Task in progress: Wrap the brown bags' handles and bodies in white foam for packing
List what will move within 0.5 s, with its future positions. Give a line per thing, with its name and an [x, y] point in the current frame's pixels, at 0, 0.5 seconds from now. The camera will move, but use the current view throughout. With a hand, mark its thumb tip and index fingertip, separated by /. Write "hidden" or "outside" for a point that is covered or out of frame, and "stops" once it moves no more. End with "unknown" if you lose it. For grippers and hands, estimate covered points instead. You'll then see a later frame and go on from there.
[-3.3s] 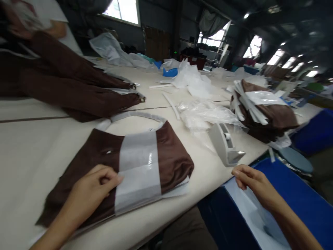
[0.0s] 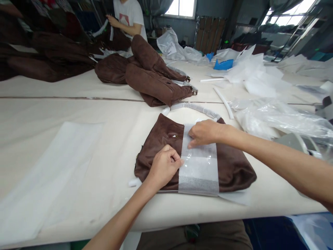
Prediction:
right hand: [191, 145]/[197, 140] [188, 195]/[186, 159]

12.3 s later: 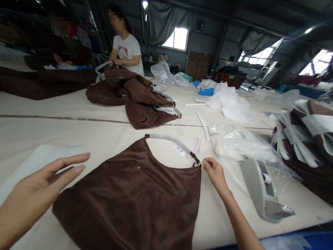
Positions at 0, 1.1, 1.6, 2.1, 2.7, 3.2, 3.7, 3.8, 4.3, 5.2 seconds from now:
brown shoulder bag: [138, 201] [150, 192] [149, 201] [138, 203] [107, 196] [121, 171] [129, 159] [128, 157] [136, 155] [146, 160]
gray tape dispenser: [263, 189] [263, 189] [263, 189] [263, 189] [263, 189] [263, 189] [263, 189] [263, 189] [263, 189] [270, 184]
left hand: [81, 165]/[87, 157] [195, 153]/[200, 154] [174, 175]/[171, 170] [199, 172]/[194, 168] [186, 179]/[187, 180] [185, 178]/[184, 181] [183, 179]/[182, 182] [183, 179]/[182, 182] [184, 179]/[183, 179] [214, 165]/[213, 157]
right hand: [203, 160]/[202, 163] [202, 155]/[199, 155] [201, 155]/[201, 156] [185, 209]/[188, 190] [174, 220]/[165, 225] [230, 156]/[230, 151] [229, 157]/[229, 153] [228, 156]/[229, 153] [234, 170]/[232, 167] [270, 196]/[285, 199]

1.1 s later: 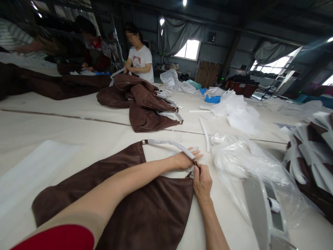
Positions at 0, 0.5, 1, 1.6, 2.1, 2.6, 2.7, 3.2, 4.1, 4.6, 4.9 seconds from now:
brown shoulder bag: [130, 205] [128, 216] [114, 216] [83, 204] [104, 178] [115, 165] [115, 163] [124, 161] [133, 168] stops
gray tape dispenser: [268, 215] [268, 215] [268, 215] [268, 215] [268, 215] [268, 215] [268, 215] [268, 215] [281, 215] [299, 227] [301, 232]
clear plastic bag of foam sheets: [245, 161] [245, 161] [245, 161] [245, 161] [241, 161] [238, 163] [237, 161] [240, 161] [236, 166] [243, 169] [243, 169]
left hand: [191, 164]/[197, 166] [164, 188]/[161, 181] [192, 187]/[187, 181] [177, 194]/[179, 195] [176, 192]/[174, 196] [173, 193]/[172, 196] [173, 193]/[172, 196] [174, 193]/[174, 193] [212, 180]/[211, 170] [225, 172]/[219, 154] [228, 162]/[226, 164]
right hand: [197, 168]/[195, 167] [197, 167]/[198, 168] [169, 232]/[177, 207] [153, 244]/[143, 248] [232, 171]/[232, 166] [230, 173]/[231, 168] [230, 171]/[230, 168] [233, 190]/[232, 185] [279, 232]/[301, 239] [300, 222]/[322, 205] [283, 181]/[282, 188]

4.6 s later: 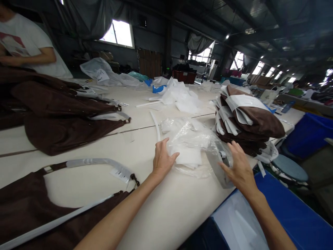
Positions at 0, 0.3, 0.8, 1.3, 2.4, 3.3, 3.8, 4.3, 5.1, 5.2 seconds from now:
brown shoulder bag: [36, 215] [36, 215] [36, 215] [36, 215] [20, 228] outside outside outside hidden hidden
gray tape dispenser: [222, 165] [215, 166] stops
small white foam sheet: hidden hidden hidden hidden [208, 162] [173, 204] [149, 197] [147, 202] [119, 215] [118, 213]
left hand: [176, 154]/[168, 140] [176, 143]/[176, 146] [170, 141]/[167, 138] [167, 174]/[173, 169] [108, 206]/[114, 200] [127, 207]/[127, 205] [100, 214]/[108, 204] [98, 221]/[104, 219] [99, 224]/[104, 227] [99, 220]/[103, 227]
right hand: [222, 162]/[228, 146] [212, 141]/[212, 145] [206, 151]/[204, 153] [193, 161]/[192, 154] [220, 164]/[219, 166] [178, 201]/[182, 199] [159, 193]/[159, 190] [152, 192]/[158, 187] [114, 201]/[116, 200] [114, 198]/[111, 201]

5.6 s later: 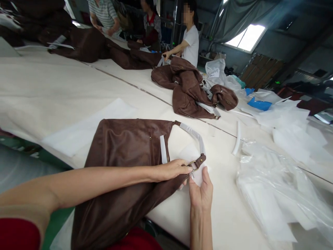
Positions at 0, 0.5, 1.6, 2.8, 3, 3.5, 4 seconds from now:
brown shoulder bag: [125, 167] [125, 172] [130, 163] [132, 162] [132, 162] [133, 159] [132, 157]
small white foam sheet: [195, 167] [194, 168] [186, 157] [188, 162] [187, 163] [191, 171] [190, 171]
left hand: [195, 168]/[188, 175] [193, 171]/[191, 166] [192, 171]/[189, 168] [191, 171]/[191, 170] [189, 169]/[185, 164] [185, 168]/[187, 168] [189, 173]/[184, 173]
right hand: [205, 165]/[200, 161] [200, 167]/[197, 163] [189, 162]/[191, 162] [193, 167]/[188, 165] [193, 166]/[190, 165] [197, 170]/[187, 170] [201, 168]/[193, 169]

